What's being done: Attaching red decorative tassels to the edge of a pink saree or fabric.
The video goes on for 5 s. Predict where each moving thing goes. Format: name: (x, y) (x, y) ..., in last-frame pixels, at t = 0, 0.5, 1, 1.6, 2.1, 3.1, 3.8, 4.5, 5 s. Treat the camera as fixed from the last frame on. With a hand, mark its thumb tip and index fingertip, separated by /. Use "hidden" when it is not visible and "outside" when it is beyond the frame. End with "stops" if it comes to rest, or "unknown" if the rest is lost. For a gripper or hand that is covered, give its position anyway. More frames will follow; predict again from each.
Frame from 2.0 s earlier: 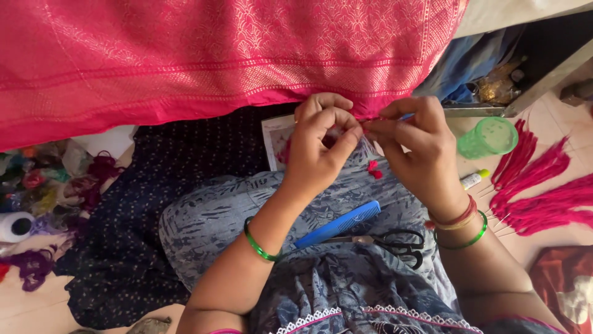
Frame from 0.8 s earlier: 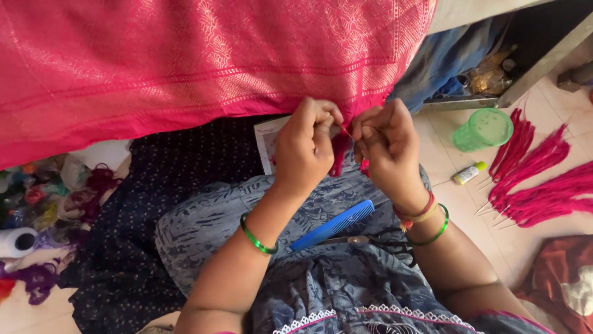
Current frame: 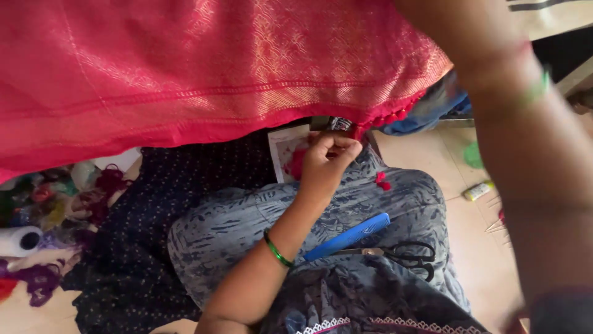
black-handled scissors: (389, 254) (389, 254) (389, 254) (398, 259) (437, 217) (418, 233) (395, 244) stops
red thread bundle: (356, 135) (366, 135) (355, 129) (343, 130) (346, 127) hidden (337, 140) stops
left hand: (358, 147)/(354, 145) (371, 147)/(367, 146) (363, 144)/(358, 142) (354, 134)/(347, 134) (344, 129)/(339, 132) (347, 119)/(349, 114) (275, 122)/(297, 142) unknown

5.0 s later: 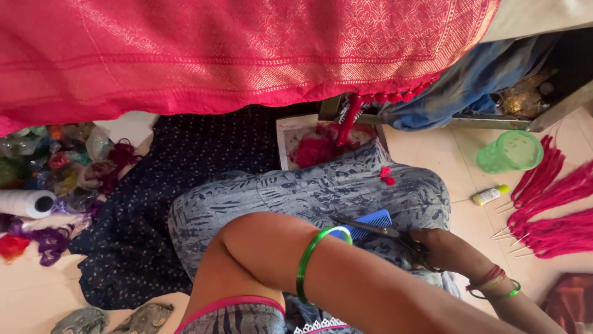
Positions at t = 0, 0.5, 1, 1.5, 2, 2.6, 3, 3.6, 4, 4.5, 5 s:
black-handled scissors: (395, 235) (391, 240) (391, 238) (402, 215) (404, 211) (434, 200) (463, 177) (468, 173) (439, 147) (426, 136) (425, 147)
red thread bundle: (348, 121) (348, 121) (349, 118) hidden hidden hidden hidden (350, 142) (348, 144) (346, 146) (347, 156)
right hand: (424, 259)/(411, 241) (412, 265)/(404, 244) (412, 267)/(406, 246) (422, 238)/(419, 219) (415, 240)/(416, 218) (437, 224)/(442, 206) (475, 204)/(485, 186) (471, 215)/(490, 192) (450, 195)/(468, 159) (446, 179)/(466, 151) (443, 183)/(448, 163)

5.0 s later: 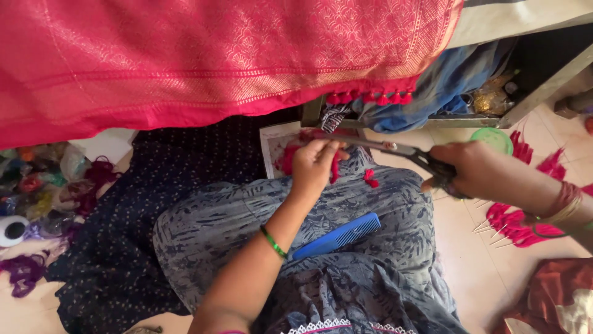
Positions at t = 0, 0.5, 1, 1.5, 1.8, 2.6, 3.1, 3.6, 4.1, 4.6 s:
black-handled scissors: (408, 153) (379, 241) stops
red thread bundle: (335, 165) (308, 196) (306, 201) (308, 197) (324, 184) (317, 153) (339, 167) (410, 173) (378, 185) (424, 198)
left hand: (334, 143)/(341, 142) (307, 196)/(314, 200) (307, 202)/(315, 204) (306, 192)/(313, 192) (325, 169)/(336, 172) (280, 158)/(282, 152) (336, 181)/(329, 162) (330, 201)/(322, 197) (359, 199)/(357, 194) (337, 112)/(336, 94)
right hand: (428, 186)/(431, 167) (408, 222)/(398, 213) unknown

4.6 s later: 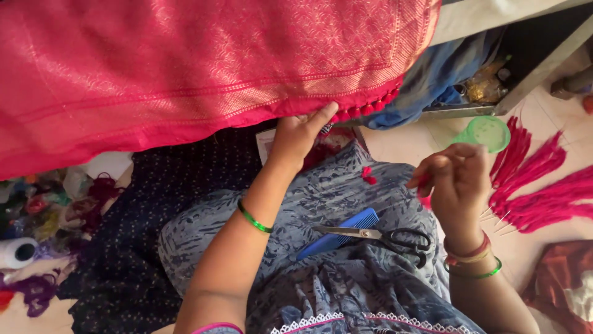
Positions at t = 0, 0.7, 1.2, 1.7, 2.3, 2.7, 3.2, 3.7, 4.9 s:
red thread bundle: (423, 191) (339, 168) (324, 161) (325, 165) (326, 169) (326, 172) (334, 157) (341, 142) (394, 151)
pink saree with gold border: (218, 67) (232, 68) (231, 74) (228, 72) (230, 69) (225, 68) (221, 71) (212, 71) (223, 69)
left hand: (331, 109)/(329, 92) (331, 114)/(333, 124) (328, 138)/(331, 133) (332, 142)/(336, 137) (336, 145)/(340, 141) (336, 136)/(345, 147) (348, 134)/(354, 139) (341, 122)/(353, 132) (339, 142)/(339, 132)
right hand: (442, 155)/(447, 153) (363, 156)/(366, 152) (349, 144)/(343, 143) (346, 146)/(343, 145) (348, 152)/(345, 152) (346, 146)/(351, 130) (362, 130)/(368, 122) (372, 105)/(378, 105) (531, 121)/(509, 134)

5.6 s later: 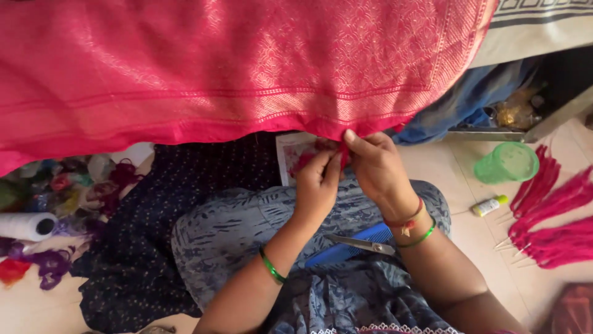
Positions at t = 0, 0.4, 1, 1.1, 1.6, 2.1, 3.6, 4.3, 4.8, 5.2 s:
blue plastic comb: (350, 246) (350, 246) (350, 246) (351, 239) (362, 214) (396, 157) (400, 157) (396, 176) (394, 198) (349, 252)
red thread bundle: (344, 154) (350, 152) (332, 148) (338, 142) (343, 156) (342, 164) stops
pink saree with gold border: (241, 71) (235, 77) (247, 92) (247, 93) (247, 86) (238, 79) (237, 71) (231, 73) stops
left hand: (338, 155)/(342, 155) (347, 138)/(350, 140) (342, 118)/(346, 113) (342, 117)/(348, 116) (356, 128)/(355, 136) (348, 132)/(351, 138) (347, 132)/(351, 136) (343, 136)/(348, 141) (344, 138)/(351, 141) (338, 160)/(348, 164)
right hand: (351, 131)/(344, 139) (360, 155)/(354, 156) (371, 254)/(369, 245) (366, 256)/(359, 247) (378, 208)/(363, 197) (402, 151)/(380, 137) (396, 151)/(383, 146) (398, 160)/(380, 161) (387, 197)/(373, 197) (356, 159)/(356, 140)

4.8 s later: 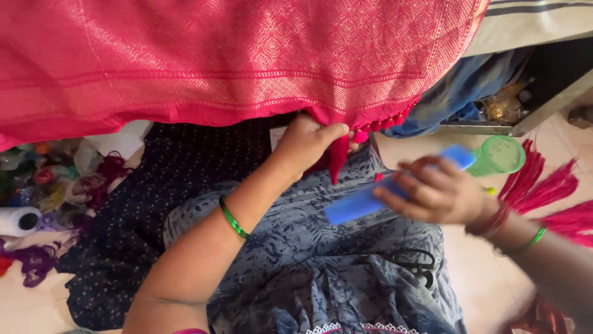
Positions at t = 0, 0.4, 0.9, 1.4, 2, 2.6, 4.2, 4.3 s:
blue plastic comb: (397, 186) (348, 241) stops
red thread bundle: (338, 158) (337, 155) (342, 162) (347, 168) (345, 166) (353, 171) (348, 167) (347, 164)
left hand: (345, 129)/(352, 132) (338, 150)/(348, 155) (348, 137)/(349, 141) (354, 139)/(349, 135) (347, 148)/(344, 141) (360, 144)/(365, 147) (350, 145)/(354, 144) (350, 145)/(354, 144)
right hand: (386, 189)/(372, 188) (357, 150)/(357, 132) (349, 147)/(349, 147) (358, 142)/(350, 148) (359, 139)/(349, 145) (360, 161)/(355, 156) unknown

